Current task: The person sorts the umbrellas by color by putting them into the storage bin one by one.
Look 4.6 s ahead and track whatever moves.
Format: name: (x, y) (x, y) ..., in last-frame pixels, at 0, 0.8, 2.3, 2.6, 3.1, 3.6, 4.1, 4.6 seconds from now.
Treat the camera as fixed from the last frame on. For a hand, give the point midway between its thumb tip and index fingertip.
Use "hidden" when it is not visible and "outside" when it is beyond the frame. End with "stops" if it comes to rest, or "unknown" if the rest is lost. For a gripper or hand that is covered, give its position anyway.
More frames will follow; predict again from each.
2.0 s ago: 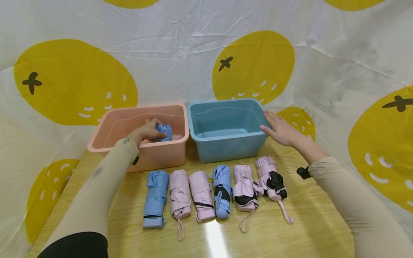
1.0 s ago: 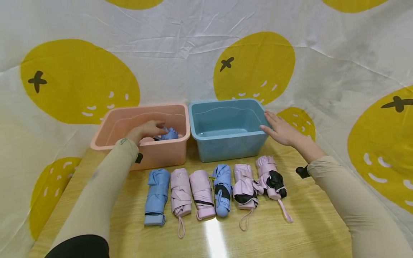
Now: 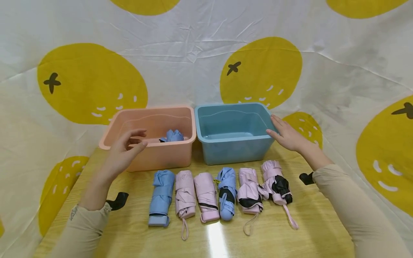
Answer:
blue folded umbrella: (161, 198) (161, 198) (160, 199) (159, 197) (157, 188) (149, 160) (143, 125) (148, 117)
left hand: (144, 137) (160, 180) (163, 181) (160, 179) (155, 169) (142, 143) (136, 107) (144, 100)

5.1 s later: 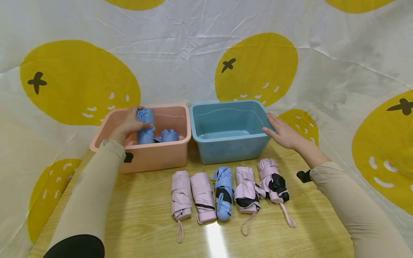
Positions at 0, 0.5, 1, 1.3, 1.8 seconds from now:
blue folded umbrella: (146, 127) (148, 133) (151, 137) stops
left hand: (145, 116) (149, 127) (151, 134) (151, 136) (150, 120)

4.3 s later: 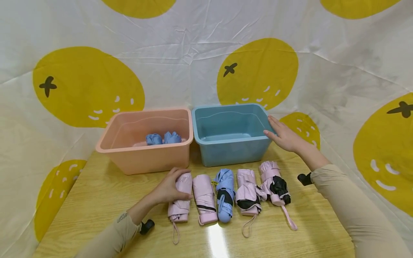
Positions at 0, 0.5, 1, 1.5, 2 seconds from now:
pink folded umbrella: (181, 197) (182, 192) (188, 168) (200, 125) (215, 114)
left hand: (190, 185) (190, 181) (194, 157) (201, 111) (215, 98)

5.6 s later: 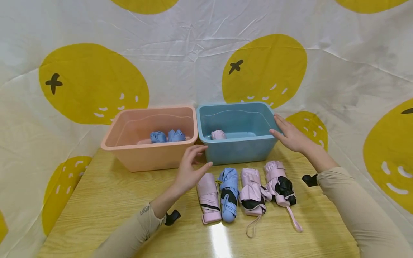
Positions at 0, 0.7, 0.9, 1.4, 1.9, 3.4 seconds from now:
pink folded umbrella with black stripe: (209, 198) (209, 198) (210, 197) (209, 199) (209, 198) (219, 114)
left hand: (209, 156) (209, 185) (210, 186) (210, 186) (210, 183) (212, 99)

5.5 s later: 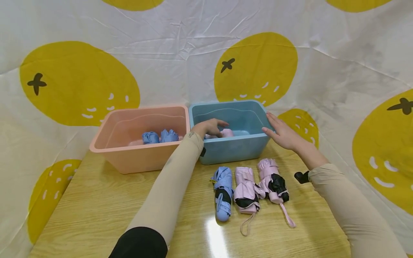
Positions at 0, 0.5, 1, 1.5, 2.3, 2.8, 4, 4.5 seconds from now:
blue and black folded umbrella: (223, 194) (223, 194) (223, 194) (223, 194) (224, 194) (223, 195) (211, 187) (186, 165)
left hand: (226, 130) (232, 122) (231, 124) (230, 162) (232, 184) (230, 185) (215, 175) (187, 152)

